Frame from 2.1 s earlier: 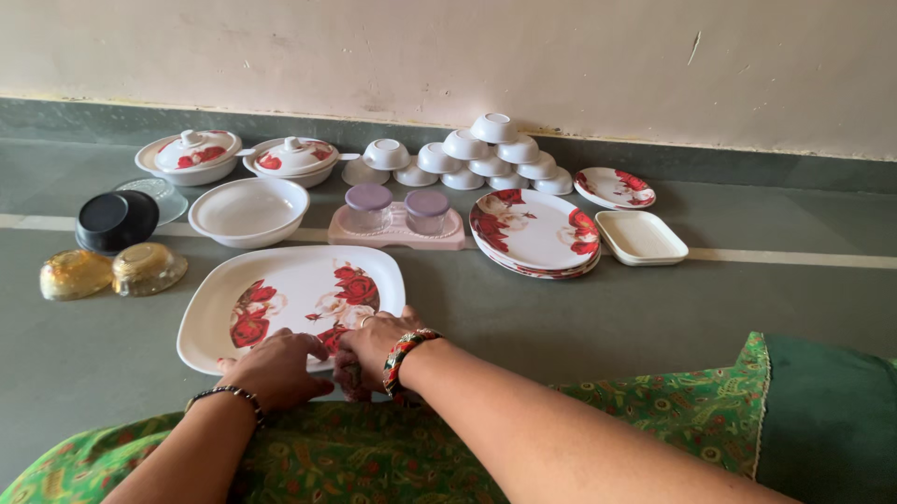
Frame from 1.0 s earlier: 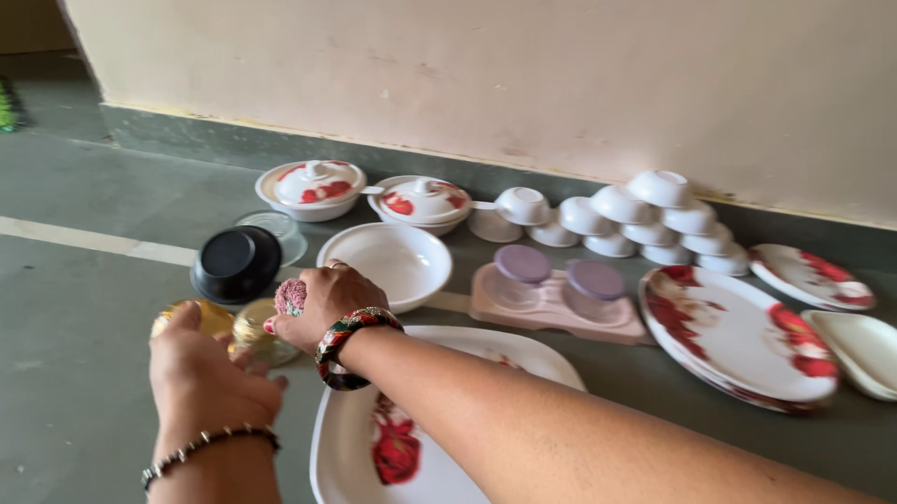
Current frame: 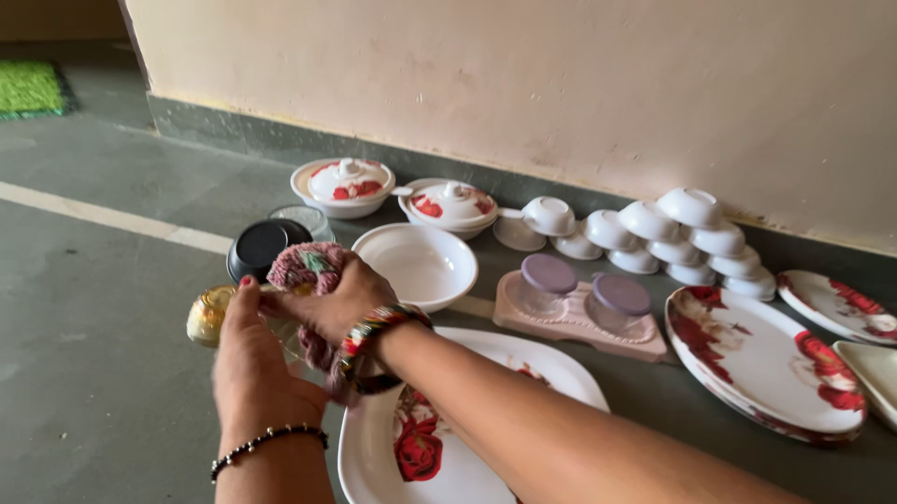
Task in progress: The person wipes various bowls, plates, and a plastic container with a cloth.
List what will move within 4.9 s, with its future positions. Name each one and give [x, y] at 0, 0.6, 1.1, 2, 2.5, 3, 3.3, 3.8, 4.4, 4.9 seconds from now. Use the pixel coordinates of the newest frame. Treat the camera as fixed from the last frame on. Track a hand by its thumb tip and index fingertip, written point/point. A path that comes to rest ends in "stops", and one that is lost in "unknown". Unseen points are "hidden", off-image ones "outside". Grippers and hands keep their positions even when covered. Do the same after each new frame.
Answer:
pink cloth: [308, 273] [332, 238] [329, 314] [409, 309] [374, 326] [439, 351] [478, 365] [499, 373] [526, 382] [247, 362]
amber glass bowl: [287, 319] hidden hidden [391, 334] [448, 347] [418, 310] [427, 353] [562, 410] [572, 407] [580, 405]
left hand: [247, 288]/[267, 308] [345, 281]/[393, 264] [320, 312]/[386, 276] [376, 310]/[440, 311] [333, 325]/[410, 301] [402, 302]/[437, 309] [435, 329]/[465, 322] [489, 401]/[503, 407] [419, 335]/[432, 331] [108, 317]/[152, 332]
right hand: [269, 311]/[330, 266] [348, 198]/[359, 224] [330, 352]/[314, 342] [450, 230]/[431, 277] [380, 296]/[403, 308] [396, 303]/[420, 336] [457, 381]/[484, 379] [582, 456]/[556, 446] [547, 406]/[538, 377] [264, 369]/[254, 344]

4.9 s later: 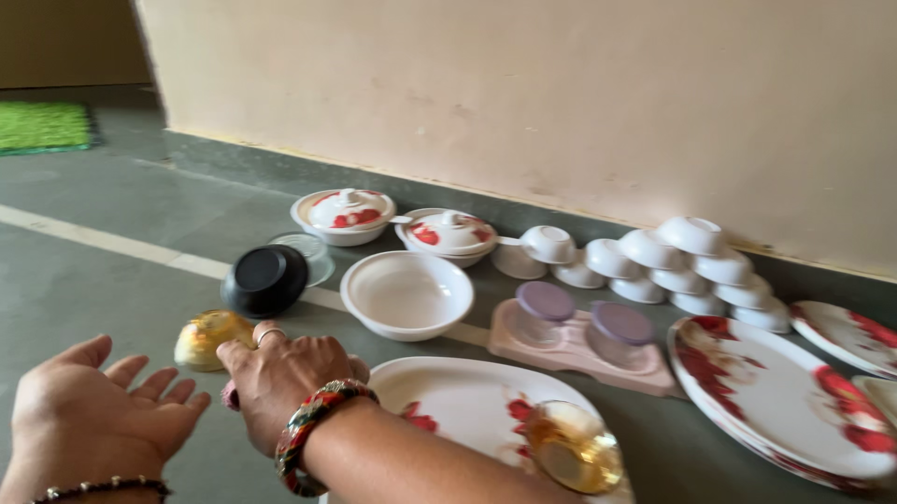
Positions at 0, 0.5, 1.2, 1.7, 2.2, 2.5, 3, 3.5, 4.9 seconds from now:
pink cloth: [231, 396] [200, 374] [196, 384] [216, 376] [259, 320] [303, 310] [584, 397] hidden outside
amber glass bowl: [213, 340] [204, 336] [216, 381] [225, 415] [237, 329] [287, 343] [503, 404] outside [538, 463]
left hand: [99, 351]/[143, 363] [77, 352]/[130, 368] [93, 363]/[140, 395] [147, 369]/[185, 397] [198, 341]/[234, 342] [256, 338]/[291, 337] [503, 401]/[521, 402] outside [565, 462]/[612, 473]
right hand: [247, 403]/[240, 377] [205, 391]/[186, 309] [205, 412]/[211, 352] [210, 408]/[246, 344] [234, 312]/[274, 335] [292, 310]/[324, 314] [586, 430]/[556, 378] outside outside

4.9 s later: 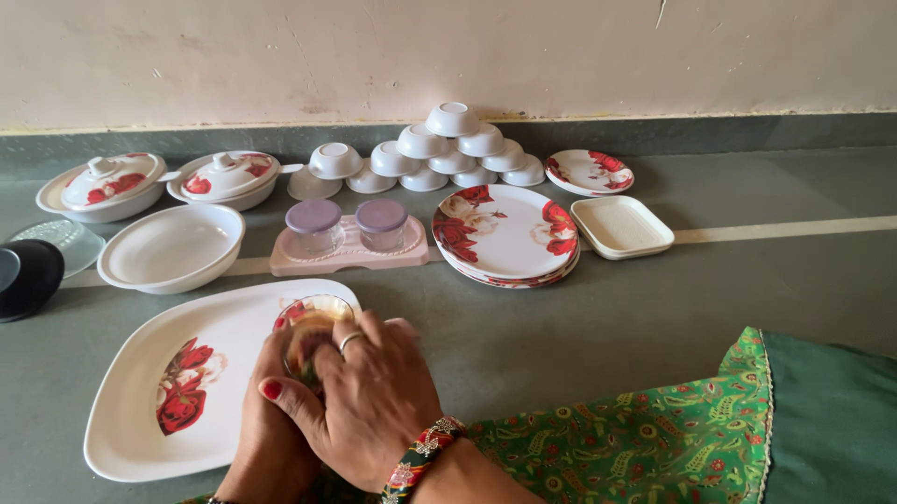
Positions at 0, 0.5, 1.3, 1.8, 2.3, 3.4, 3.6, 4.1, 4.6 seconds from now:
pink cloth: [314, 350] [339, 376] [293, 326] [316, 351] [325, 348] [333, 371] [313, 357] [328, 348] [348, 378]
amber glass bowl: [314, 347] [307, 348] [295, 360] hidden hidden [302, 367] [294, 370] [320, 362] [310, 356]
left hand: [287, 330]/[335, 326] [280, 328]/[326, 317] [279, 323]/[309, 319] [288, 322]/[328, 320] [300, 328]/[337, 326] [291, 337]/[325, 331] [283, 337]/[317, 326] [300, 330]/[339, 337] [292, 328]/[325, 324]
right hand: [267, 386]/[317, 351] [367, 270]/[352, 301] [280, 347]/[298, 333] [297, 311]/[303, 359] [341, 311]/[334, 331] [324, 346]/[333, 351] [298, 363]/[311, 349] [341, 351]/[334, 330] [329, 323]/[321, 319]

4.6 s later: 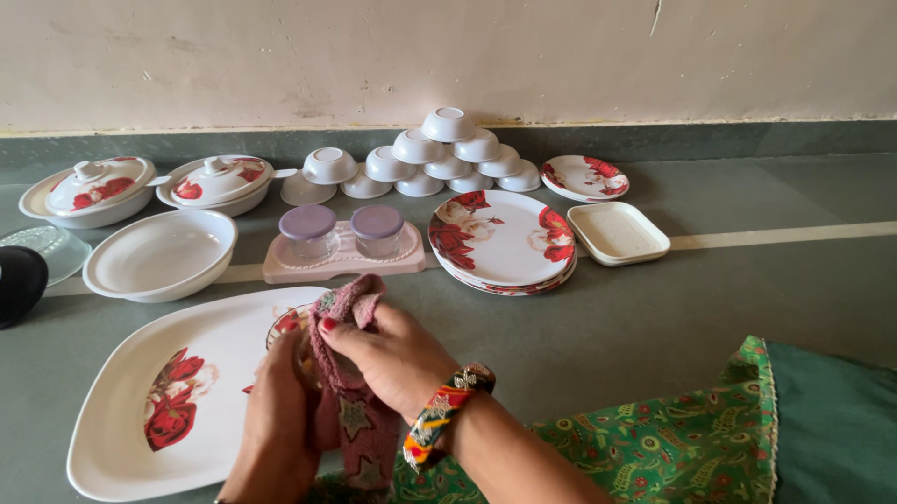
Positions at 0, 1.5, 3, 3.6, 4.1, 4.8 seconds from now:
pink cloth: [350, 385] [325, 340] [166, 401] [144, 354] outside outside
amber glass bowl: [310, 361] [318, 361] [164, 373] [121, 358] stops
black bowl: [20, 284] [20, 284] [20, 284] [20, 284] [20, 284] outside
left hand: [290, 333]/[325, 329] [297, 327]/[334, 334] [90, 363]/[110, 361] [32, 337]/[51, 321] outside outside
right hand: [331, 328]/[321, 324] [329, 328]/[344, 336] [179, 395]/[180, 399] [159, 353]/[151, 340] outside outside

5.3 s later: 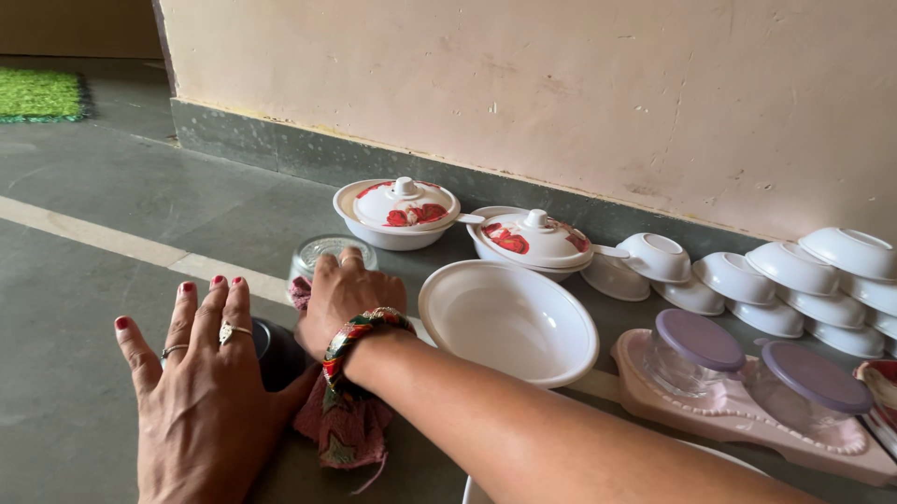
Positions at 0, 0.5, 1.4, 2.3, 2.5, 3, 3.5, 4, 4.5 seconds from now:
pink cloth: [341, 413] [347, 397] [590, 498] outside [781, 498] [639, 338] [622, 405] [628, 429] [609, 393]
black bowl: [266, 357] [212, 385] outside stops
clear plastic container: [332, 263] [304, 300] [427, 311] [464, 363] [475, 369] [506, 384] [540, 402] [533, 389] [528, 404]
left hand: [322, 364]/[226, 277] [319, 368]/[232, 297] [403, 291]/[428, 290] [493, 387]/[524, 374] [517, 399]/[568, 339] [513, 389]/[540, 358] [635, 413]/[667, 375] [633, 395]/[645, 369] [642, 411]/[674, 352]
right hand: [319, 318]/[336, 264] [274, 340]/[342, 252] [508, 386]/[561, 246] outside outside [677, 300]/[629, 326] [655, 394]/[657, 373] [680, 440]/[656, 431] [643, 457]/[590, 365]

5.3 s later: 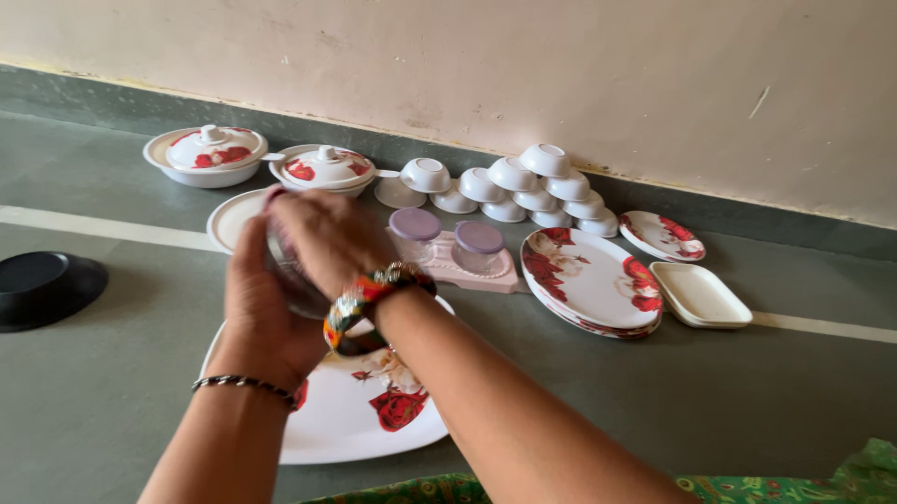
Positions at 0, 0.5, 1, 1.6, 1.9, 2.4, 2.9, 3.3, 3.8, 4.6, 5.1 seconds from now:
pink cloth: [283, 231] [282, 238] [289, 245] [309, 246] [333, 239] [375, 225] [418, 212] [313, 198] [399, 211] [398, 240] [323, 193]
clear plastic container: [297, 266] [291, 269] [303, 229] [314, 263] [347, 268] [335, 265] [328, 296] [340, 299] [358, 305] [358, 307] [312, 299]
left hand: [264, 209]/[331, 208] [254, 222]/[305, 209] [229, 207]/[303, 217] [276, 212]/[315, 189] [300, 215]/[344, 233] [299, 228]/[345, 259] [269, 246]/[306, 241] [263, 241]/[293, 253] [298, 229]/[322, 262] [318, 222]/[316, 274] [267, 261]/[308, 251]
right hand: [270, 219]/[267, 214] [264, 208]/[261, 192] [232, 233]/[283, 263] [309, 173]/[306, 221] [310, 221]/[336, 285] [314, 219]/[327, 294] [352, 191]/[379, 235] [289, 206]/[311, 222] [360, 198]/[363, 228] [397, 198]/[383, 222] [349, 244]/[311, 184]

